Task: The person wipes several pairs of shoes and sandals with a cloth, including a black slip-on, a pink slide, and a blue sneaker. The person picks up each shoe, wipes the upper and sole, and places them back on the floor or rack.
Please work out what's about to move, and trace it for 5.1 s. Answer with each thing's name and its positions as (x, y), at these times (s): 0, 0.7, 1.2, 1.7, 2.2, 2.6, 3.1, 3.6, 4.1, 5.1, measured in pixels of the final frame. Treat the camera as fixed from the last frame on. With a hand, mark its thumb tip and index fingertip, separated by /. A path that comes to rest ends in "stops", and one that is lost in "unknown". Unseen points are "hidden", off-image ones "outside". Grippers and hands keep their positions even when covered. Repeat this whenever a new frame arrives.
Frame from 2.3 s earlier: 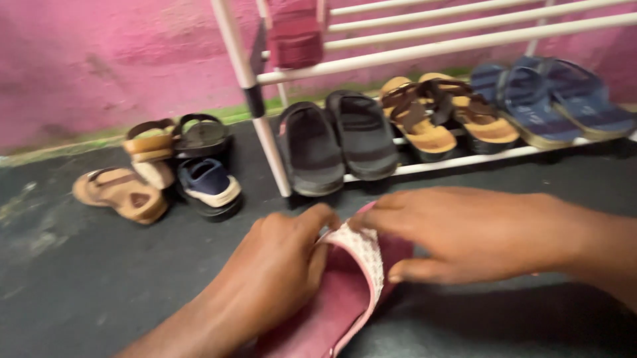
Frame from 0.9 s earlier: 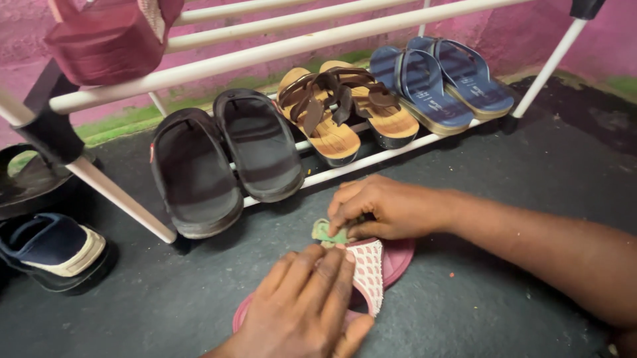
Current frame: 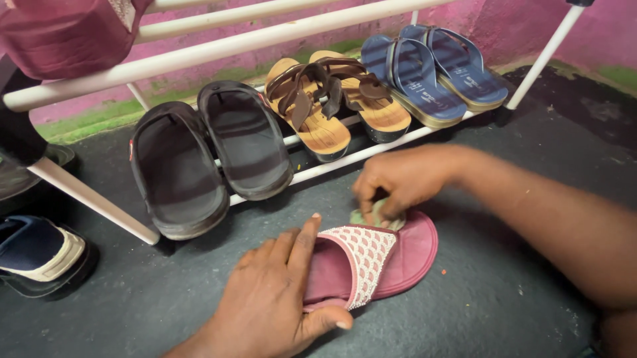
pink sandal with white patterned strap: (336, 268) (329, 258) (317, 254) (319, 255) (321, 257) (326, 261) (323, 271) (322, 270) (313, 278) (323, 282)
small green cloth: (379, 216) (395, 258) (360, 264) (386, 220) (325, 247) (354, 196) (358, 216) (341, 196) (344, 249) (372, 246)
left hand: (352, 321)/(308, 217) (344, 299)/(278, 210) (327, 283)/(266, 208) (331, 301)/(273, 208) (331, 305)/(284, 204) (347, 303)/(303, 226) (335, 308)/(323, 242) (333, 326)/(341, 228) (331, 328)/(328, 231) (337, 324)/(356, 242)
right hand: (387, 226)/(370, 226) (395, 253)/(390, 243) (391, 254)/(360, 259) (404, 227)/(402, 222) (341, 307)/(325, 293) (360, 205)/(328, 174) (364, 222)/(351, 209) (345, 203)/(340, 190) (359, 249)/(341, 235) (378, 238)/(366, 232)

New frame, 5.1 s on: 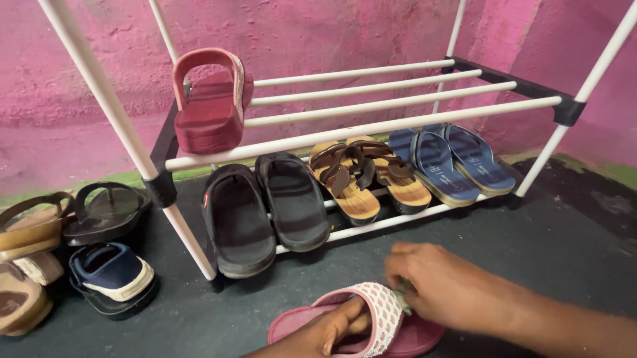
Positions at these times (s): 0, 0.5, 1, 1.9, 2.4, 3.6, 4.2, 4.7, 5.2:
pink sandal with white patterned strap: (358, 326) (361, 333) (376, 342) (358, 317) (379, 319) (370, 334) (370, 333) (378, 338) (379, 333)
small green cloth: (402, 299) (409, 301) (352, 297) (367, 320) outside (310, 351) (314, 325) (362, 332) (357, 338)
left hand: outside/(388, 295) outside/(386, 301) outside (371, 351)/(400, 312) (360, 334)/(380, 279) outside/(307, 357) (309, 340)/(312, 322) (366, 343)/(367, 324) (363, 348)/(366, 330)
right hand: (407, 292)/(397, 286) (413, 297)/(401, 291) (373, 296)/(353, 287) (397, 348)/(388, 334) outside (357, 299)/(349, 267) stops

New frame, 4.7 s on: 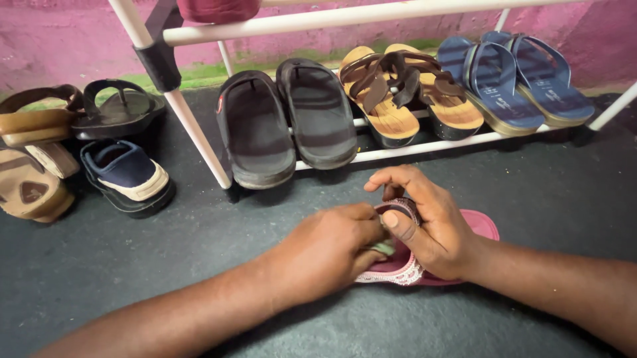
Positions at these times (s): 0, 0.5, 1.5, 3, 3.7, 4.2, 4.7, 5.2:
pink sandal with white patterned strap: (398, 254) (400, 249) (398, 251) (404, 248) (405, 255) (412, 249) (383, 267) (383, 268)
small green cloth: (381, 248) (376, 252) (340, 252) (368, 223) (361, 219) (376, 211) (350, 227) (354, 224)
left hand: (384, 257)/(387, 241) (381, 261)/(386, 245) (317, 255)/(320, 253) (375, 218)/(366, 206) (353, 231)/(335, 227) (377, 220)/(382, 201) (355, 243)/(340, 244) (360, 244)/(332, 231)
right hand: (385, 215)/(374, 184) (385, 215)/(374, 183) (387, 215)/(375, 181) (390, 214)/(377, 179) (391, 213)/(388, 158) (402, 246)/(394, 158) (377, 192)/(374, 167) (374, 197)/(377, 175)

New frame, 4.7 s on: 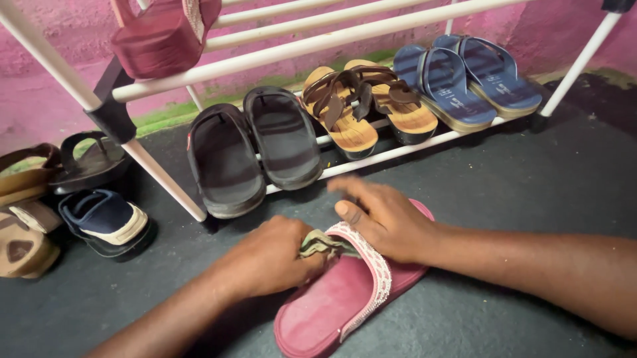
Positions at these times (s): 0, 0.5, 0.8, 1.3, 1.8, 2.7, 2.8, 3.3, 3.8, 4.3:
pink sandal with white patterned strap: (354, 278) (354, 279) (354, 280) (354, 293) (355, 289) (365, 272) (361, 272) (362, 272) (370, 259) (364, 264)
small green cloth: (318, 244) (324, 240) (314, 203) (334, 226) (357, 227) (365, 204) (362, 227) (364, 214) (362, 232) (360, 253)
left hand: (324, 259)/(313, 261) (332, 259)/(305, 250) (316, 223)/(293, 217) (365, 266)/(301, 159) (394, 339)/(353, 229) (337, 262)/(358, 219) (319, 248)/(363, 219) (297, 229)/(368, 209) (294, 222)/(349, 213) (289, 219)/(365, 207)
right hand: (338, 208)/(336, 184) (335, 213)/(339, 190) (346, 215)/(348, 167) (360, 221)/(353, 208) (364, 237)/(338, 207) (369, 204)/(362, 195) (362, 232)/(362, 222) (363, 217)/(360, 206) (371, 323)/(368, 311) (359, 253)/(357, 244)

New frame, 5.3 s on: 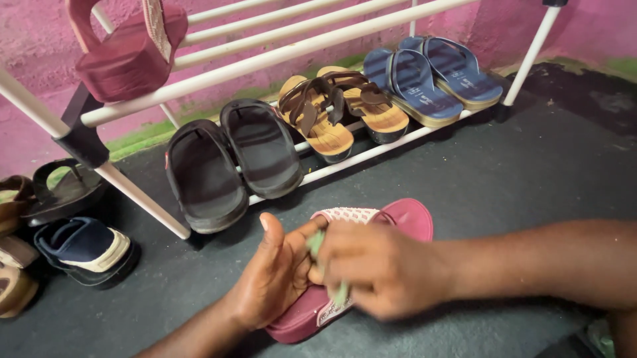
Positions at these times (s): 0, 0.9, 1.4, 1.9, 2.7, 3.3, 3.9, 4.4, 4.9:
pink sandal with white patterned strap: (350, 266) (350, 275) (332, 305) (313, 287) (303, 287) stops
small green cloth: (328, 266) (341, 207) (333, 215) (342, 196) (321, 232) (322, 193) (313, 200) (311, 188) (313, 195)
left hand: (261, 212)/(341, 217) (279, 239)/(334, 222) (334, 297)/(348, 289) (284, 281)/(288, 280) (263, 283)/(293, 276) (270, 286)/(287, 284) (263, 281)/(294, 275) stops
right hand: (351, 282)/(343, 280) (351, 209)/(345, 210) (344, 205)/(337, 199) (348, 201)/(348, 198) (338, 256)/(334, 251) (340, 215)/(335, 209) (345, 216)/(321, 206) (342, 205)/(316, 193) (343, 209)/(318, 194)

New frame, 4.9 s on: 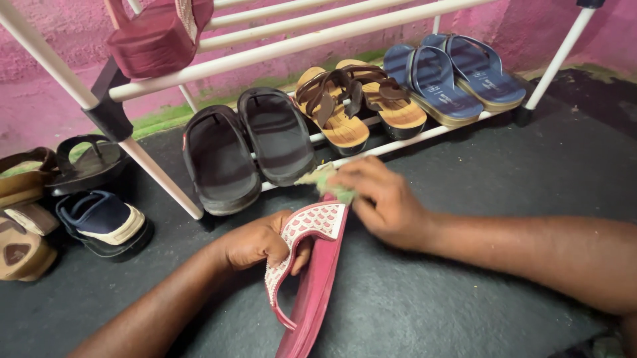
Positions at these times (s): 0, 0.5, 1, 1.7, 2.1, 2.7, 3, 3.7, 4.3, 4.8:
small green cloth: (327, 183) (321, 188) (324, 192) (353, 290) (342, 197) (341, 207) (348, 189) (341, 255) (346, 292) (360, 176)
left hand: (271, 266)/(301, 264) (271, 264)/(302, 260) (272, 267)/(303, 262) (271, 265)/(300, 263) (278, 266)/(297, 269) (276, 265)/(300, 264) (276, 266)/(297, 270) (282, 265)/(301, 271) stops
right hand: (356, 198)/(333, 182) (353, 210)/(327, 195) (355, 218)/(335, 207) (355, 276)/(343, 254) (348, 198)/(334, 187) (350, 214)/(332, 204) (348, 198)/(335, 189) (344, 266)/(329, 252) (351, 294)/(335, 281) (349, 179)/(344, 170)

